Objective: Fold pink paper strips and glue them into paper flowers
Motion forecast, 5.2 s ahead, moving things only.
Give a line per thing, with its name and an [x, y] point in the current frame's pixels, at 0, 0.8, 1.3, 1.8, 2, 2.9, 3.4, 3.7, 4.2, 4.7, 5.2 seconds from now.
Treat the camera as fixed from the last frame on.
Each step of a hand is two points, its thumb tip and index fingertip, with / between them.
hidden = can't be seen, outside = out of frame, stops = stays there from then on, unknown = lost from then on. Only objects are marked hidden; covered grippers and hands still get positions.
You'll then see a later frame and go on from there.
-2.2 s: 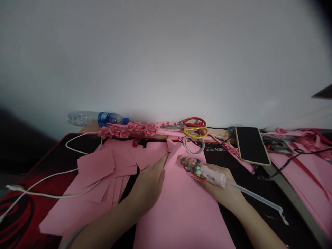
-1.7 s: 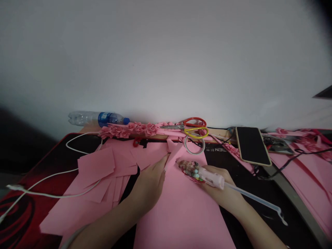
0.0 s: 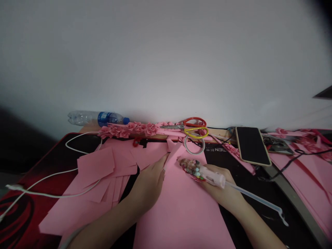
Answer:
decorated hot glue gun: [201, 172] [200, 172] [199, 171] [201, 169] [203, 167] [204, 167] [202, 168] [204, 168] [206, 166] [206, 166] [198, 173]

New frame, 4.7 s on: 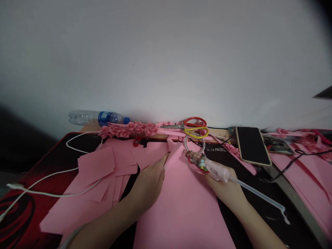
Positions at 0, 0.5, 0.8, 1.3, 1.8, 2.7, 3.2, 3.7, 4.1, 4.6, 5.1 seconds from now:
decorated hot glue gun: [206, 165] [198, 173] [198, 173] [204, 168] [205, 168] [207, 166] [208, 165] [209, 165] [210, 164] [211, 164] [214, 162]
right hand: [203, 170]/[206, 177] [197, 177]/[199, 182] [197, 178]/[198, 183] [201, 173]/[202, 178] [202, 172]/[199, 174] [204, 170]/[206, 177] [206, 170]/[203, 174] [208, 170]/[204, 173] [207, 168]/[201, 171] [208, 169]/[203, 173] [211, 167]/[205, 170]

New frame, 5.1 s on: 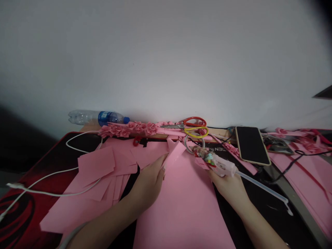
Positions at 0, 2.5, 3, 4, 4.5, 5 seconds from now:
decorated hot glue gun: [214, 161] [195, 185] [194, 187] [193, 191] [192, 196] [191, 198]
folded pink paper strips: [174, 156] hidden [165, 163] [163, 162] [161, 161] [160, 160]
right hand: [211, 167]/[205, 170] [194, 186]/[207, 192] [194, 188]/[208, 193] [195, 191]/[206, 195] [194, 197]/[204, 198] [194, 199]/[204, 200]

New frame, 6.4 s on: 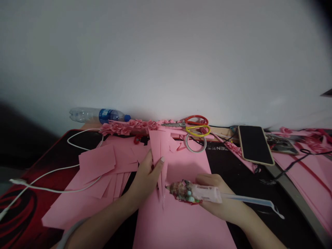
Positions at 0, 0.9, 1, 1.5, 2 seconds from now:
decorated hot glue gun: [193, 192] [195, 187] [195, 186] [196, 183] [197, 182]
left hand: [164, 156]/[165, 145] [167, 160]/[171, 152] [168, 161]/[172, 153] [168, 161]/[173, 154] [169, 163]/[172, 158]
right hand: [195, 193]/[207, 197] [194, 189]/[209, 194] [194, 188]/[208, 194] [196, 186]/[208, 193] [197, 185]/[207, 192]

